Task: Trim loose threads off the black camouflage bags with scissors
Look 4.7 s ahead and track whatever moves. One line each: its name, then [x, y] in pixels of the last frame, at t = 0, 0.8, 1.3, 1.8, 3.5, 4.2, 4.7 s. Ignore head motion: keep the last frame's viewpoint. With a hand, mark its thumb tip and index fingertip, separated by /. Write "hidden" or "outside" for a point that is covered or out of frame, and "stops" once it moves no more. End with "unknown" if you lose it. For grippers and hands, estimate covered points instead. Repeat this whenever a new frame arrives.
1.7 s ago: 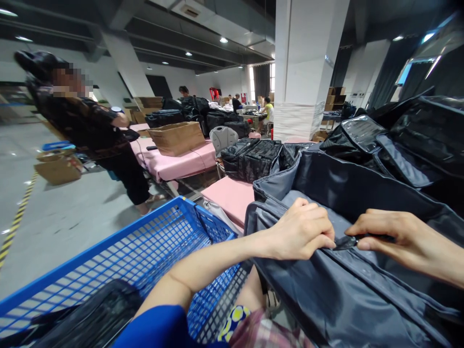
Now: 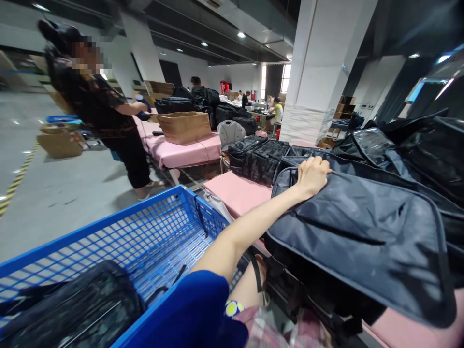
black camouflage backpack: [359, 242] [379, 248] [364, 220] [364, 208] [355, 232] [359, 239] [359, 239]
small black thread scissors: hidden hidden outside [309, 186] outside outside outside
left hand: [333, 172]/[327, 173] [306, 227]/[323, 236] [340, 132]/[340, 135] [322, 127]/[336, 135] unknown

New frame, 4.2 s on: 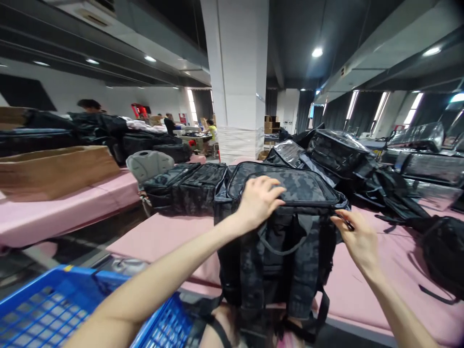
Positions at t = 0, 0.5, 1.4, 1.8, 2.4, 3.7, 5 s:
black camouflage backpack: [279, 242] [281, 241] [285, 242] [287, 238] [282, 243] [279, 245] [267, 235]
small black thread scissors: [347, 223] [366, 213] [341, 224] [341, 259] [325, 252] [321, 250] [269, 248]
left hand: [280, 199]/[281, 190] [309, 212]/[308, 216] [310, 210]/[307, 214] [306, 264]/[303, 248] [302, 257]/[306, 255] [265, 249]/[257, 246] [264, 258]/[258, 257]
right hand: [336, 217]/[337, 215] [356, 209]/[360, 210] [338, 224]/[339, 218] [336, 257]/[338, 251] [318, 255]/[318, 247] [312, 254]/[314, 237] [273, 249]/[266, 242]

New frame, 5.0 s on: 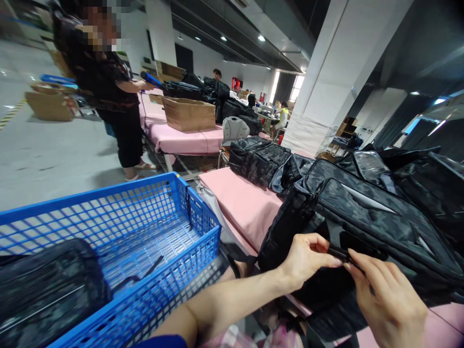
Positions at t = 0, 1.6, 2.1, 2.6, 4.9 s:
black camouflage backpack: [355, 246] [347, 239] [343, 238] [345, 244] hidden
left hand: [350, 267]/[330, 258] [313, 180]/[311, 185] [314, 212]/[313, 208] [312, 200]/[309, 205] unknown

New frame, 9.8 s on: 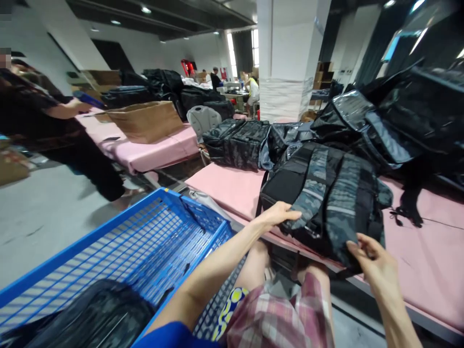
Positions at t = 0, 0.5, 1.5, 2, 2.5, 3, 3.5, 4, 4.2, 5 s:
black camouflage backpack: [325, 201] [327, 206] [331, 215] [327, 212] [326, 208] [325, 209] [331, 213] [333, 254] [326, 265] [307, 260]
small black thread scissors: [366, 251] [358, 249] [335, 244] [328, 223] [317, 220] [365, 224] [367, 250] [362, 319] [363, 339] [369, 219]
left hand: [301, 221]/[294, 225] [313, 220]/[309, 230] [303, 232]/[305, 221] [287, 215]/[286, 212] [288, 215]/[290, 212] [287, 217]/[288, 214] [335, 229]/[330, 228] [358, 63]/[392, 78] [355, 122]/[353, 125] [288, 163]/[286, 171]

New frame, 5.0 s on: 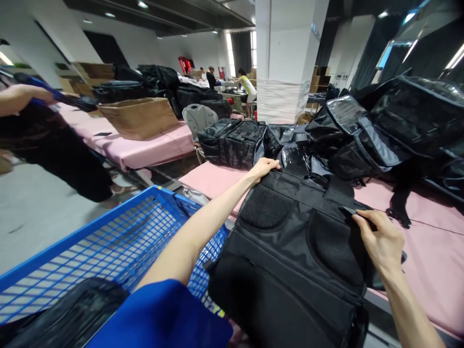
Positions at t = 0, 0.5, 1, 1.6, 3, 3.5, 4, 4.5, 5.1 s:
black camouflage backpack: [297, 256] [297, 256] [294, 248] [296, 247] [302, 254] [299, 262] [298, 264] [294, 264] [306, 275]
small black thread scissors: [356, 217] [316, 195] [305, 189] [311, 192] hidden outside [254, 261] [235, 260] outside
left hand: [282, 162]/[280, 170] [279, 161]/[280, 168] [277, 162]/[278, 169] [277, 162]/[279, 169] [213, 269]/[216, 270] [228, 252]/[231, 251] [227, 265]/[231, 260] [228, 265]/[229, 268] [376, 298]/[366, 292]
right hand: [354, 215]/[356, 212] [316, 195]/[320, 193] [307, 190]/[310, 189] [308, 191]/[311, 189] unknown

